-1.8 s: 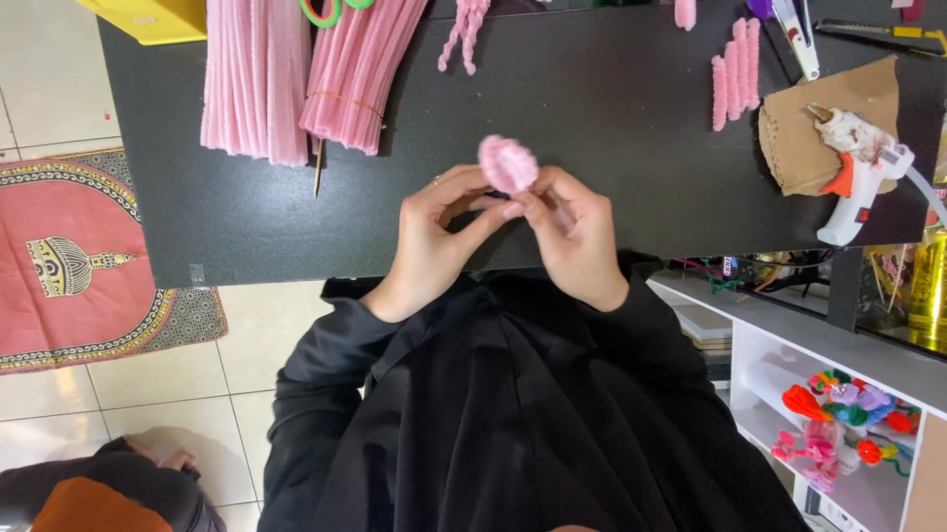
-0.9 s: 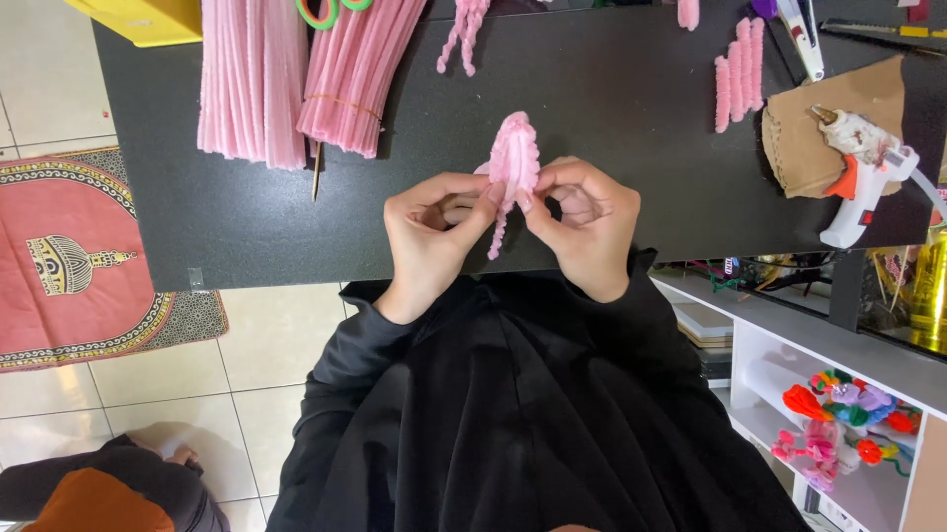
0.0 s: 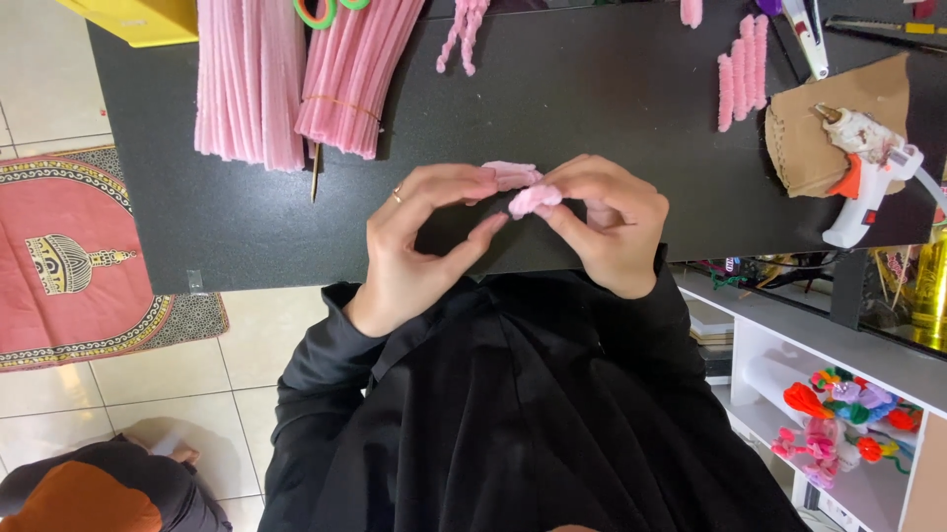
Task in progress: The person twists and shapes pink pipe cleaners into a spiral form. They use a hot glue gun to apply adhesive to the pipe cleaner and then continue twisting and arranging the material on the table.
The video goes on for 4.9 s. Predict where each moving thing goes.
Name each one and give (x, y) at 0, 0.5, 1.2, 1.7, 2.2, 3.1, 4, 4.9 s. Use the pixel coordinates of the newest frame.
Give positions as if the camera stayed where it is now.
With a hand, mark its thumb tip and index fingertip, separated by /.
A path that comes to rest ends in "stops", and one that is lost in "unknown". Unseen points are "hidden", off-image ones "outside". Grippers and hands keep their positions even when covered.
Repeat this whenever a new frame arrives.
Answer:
pink pipe cleaner petal with twisted stem: (534, 198) (524, 186) (515, 175) (509, 184) (502, 180) (499, 187) (495, 198) (514, 182)
left hand: (504, 215)/(492, 187) (504, 212)/(499, 198) (501, 199)/(499, 181) (494, 206)/(491, 194) (492, 193)/(492, 180) (499, 202)/(480, 180) (468, 220)/(472, 175) (471, 180)/(489, 130)
right hand: (530, 203)/(539, 196) (515, 202)/(524, 199) (505, 202)/(516, 197) (505, 205)/(511, 202) (512, 196)/(516, 188) (502, 199)/(505, 193) (500, 211)/(515, 197) (499, 199)/(500, 198)

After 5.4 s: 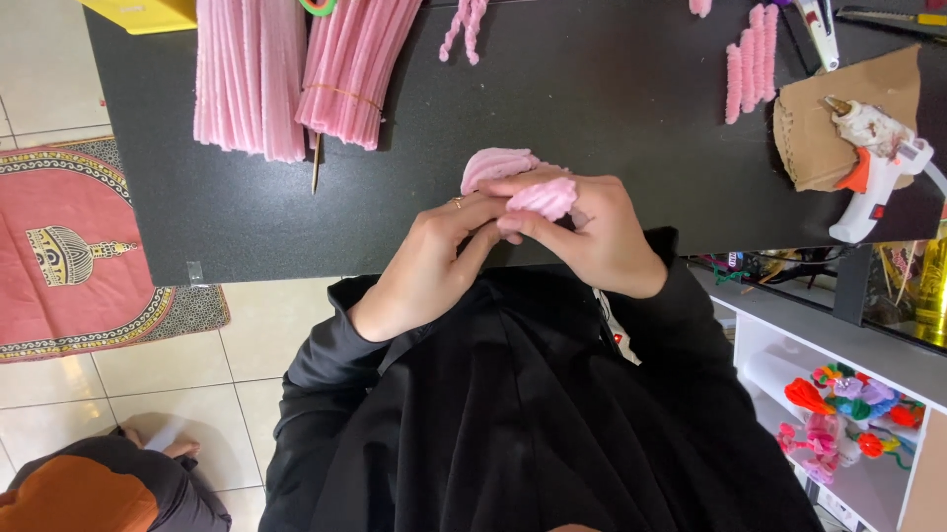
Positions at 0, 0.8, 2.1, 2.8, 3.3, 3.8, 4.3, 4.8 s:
pink pipe cleaner petal with twisted stem: (540, 199) (514, 211) (534, 244) (512, 218) (506, 241) (502, 188) (509, 188) (507, 200)
left hand: (506, 224)/(524, 227) (509, 224)/(525, 233) (505, 246)/(516, 234) (505, 234)/(524, 259) (504, 241)/(526, 262) (500, 215)/(524, 245) stops
right hand: (497, 215)/(495, 193) (525, 197)/(507, 183) (487, 244)/(483, 219) (520, 197)/(504, 186) (516, 234)/(484, 216) (524, 188)/(529, 159) (534, 173)/(523, 142) (509, 197)/(495, 176)

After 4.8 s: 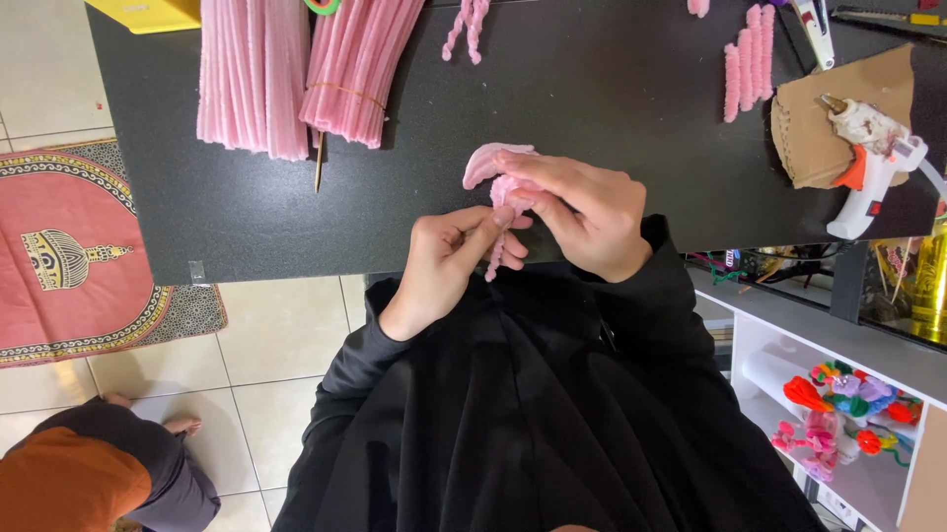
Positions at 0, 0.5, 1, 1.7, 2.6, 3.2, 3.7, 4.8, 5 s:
pink pipe cleaner petal with twisted stem: (509, 197) (502, 179) (522, 203) (504, 195) outside outside stops
pink pipe cleaner petal with twisted stem: (494, 155) (494, 155) (494, 155) (494, 155) (494, 155) (495, 153) (530, 154) (549, 132) (552, 136)
white and orange hot glue gun: (877, 146) (877, 146) (877, 146) (877, 146) (877, 146) (877, 146) (877, 146) (901, 152) (946, 170)
brown cardboard piece: (839, 118) (839, 118) (839, 118) (839, 118) (839, 118) (839, 118) (839, 118) (861, 122) (920, 136)
left hand: (507, 206)/(525, 242) (490, 208)/(520, 221) (509, 231)/(528, 259) (500, 214)/(519, 233) (440, 170)/(451, 149) (466, 185)/(468, 163) (456, 182)/(481, 171) (539, 177)/(528, 180) (560, 190)/(557, 179)
right hand: (513, 191)/(500, 170) (584, 148)/(547, 97) (552, 202)/(505, 137) (525, 190)/(515, 194) outside (523, 161)/(512, 155) (665, 110)/(664, 105) (870, 171)/(897, 186) (910, 183)/(920, 204)

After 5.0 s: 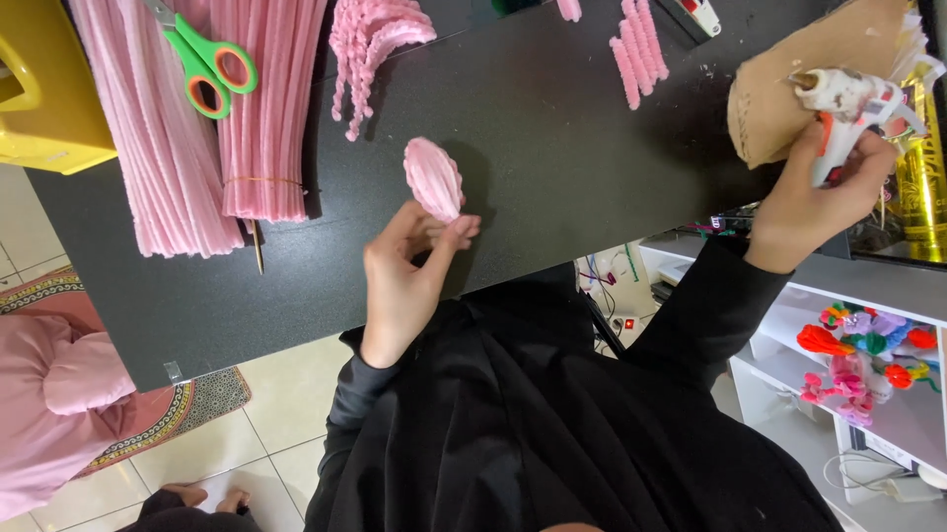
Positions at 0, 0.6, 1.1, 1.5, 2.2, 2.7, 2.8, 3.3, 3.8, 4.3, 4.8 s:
pink pipe cleaner petal with twisted stem: (435, 182) (459, 169) (457, 152) (485, 167) (476, 184) (465, 189) (460, 188) (449, 181) (445, 180) stops
white and orange hot glue gun: (852, 106) (853, 114) (637, 178) (634, 172) (623, 182) (620, 192) (615, 195) (600, 197) (597, 195) (598, 193) (604, 204)
brown cardboard piece: (814, 81) (744, 89) stops
left hand: (465, 225)/(463, 214) (467, 204)/(471, 201) (467, 186)/(496, 162) (489, 203)/(465, 147) (485, 203)/(478, 176) (482, 198)/(461, 169) (482, 203)/(468, 183) (472, 195)/(460, 178) stops
right hand: (824, 125)/(840, 144) (815, 129)/(842, 130) (606, 197)/(655, 154) (592, 193)/(656, 147) (590, 205)/(640, 158) (610, 210)/(640, 178) (608, 209)/(635, 182) (607, 217)/(633, 192) (598, 205)/(629, 185) stops

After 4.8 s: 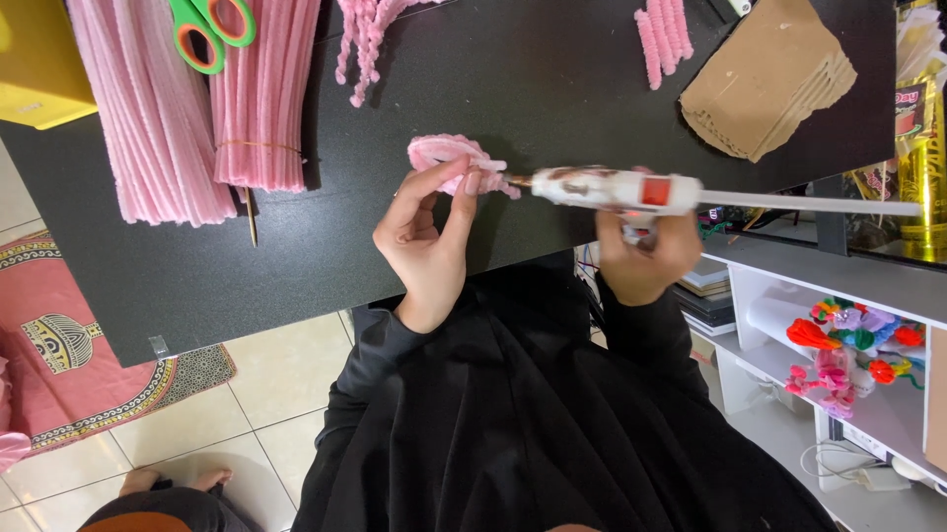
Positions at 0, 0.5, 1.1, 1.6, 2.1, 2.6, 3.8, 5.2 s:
pink pipe cleaner petal with twisted stem: (453, 160) (495, 183) (528, 208) (537, 188) (536, 177) (530, 175) (528, 230) (507, 202)
white and orange hot glue gun: (618, 192) (804, 95) (792, 92) stops
left hand: (478, 180)/(465, 159) (489, 201)/(471, 155) (517, 214)/(534, 174) (518, 223)/(521, 173) (522, 224)/(515, 205) (513, 224)/(510, 206) (491, 240)/(499, 247) (487, 247)/(507, 236)
right hand: (611, 192)/(641, 180) (777, 115)/(821, 122) (577, 217)/(576, 198) (539, 194)/(525, 142) (543, 177)/(538, 137) (527, 207)/(531, 125) (598, 205)/(556, 171) (539, 215)/(535, 152)

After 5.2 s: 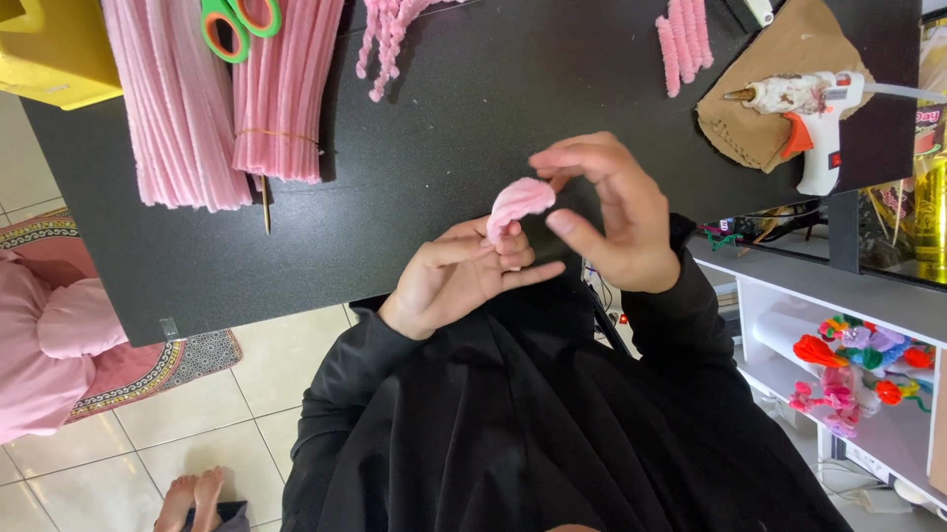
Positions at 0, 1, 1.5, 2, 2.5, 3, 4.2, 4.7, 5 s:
pink pipe cleaner petal with twisted stem: (518, 201) (525, 180) (529, 178) (540, 222) (522, 183) (494, 188) (430, 16) stops
left hand: (496, 244)/(516, 234) (453, 229)/(488, 175) (461, 222)/(452, 217) (448, 239)/(445, 237) (432, 211)/(455, 215) (499, 214)/(512, 233) (411, 205)/(410, 203) (398, 203)/(400, 214) (389, 201)/(410, 215)
right hand: (550, 215)/(549, 152) (528, 178)/(525, 167) (524, 179)/(520, 172) (548, 209)/(555, 207) (527, 178)/(528, 160) (532, 193)/(498, 126) (453, 18)/(480, 17) (440, 12)/outside outside

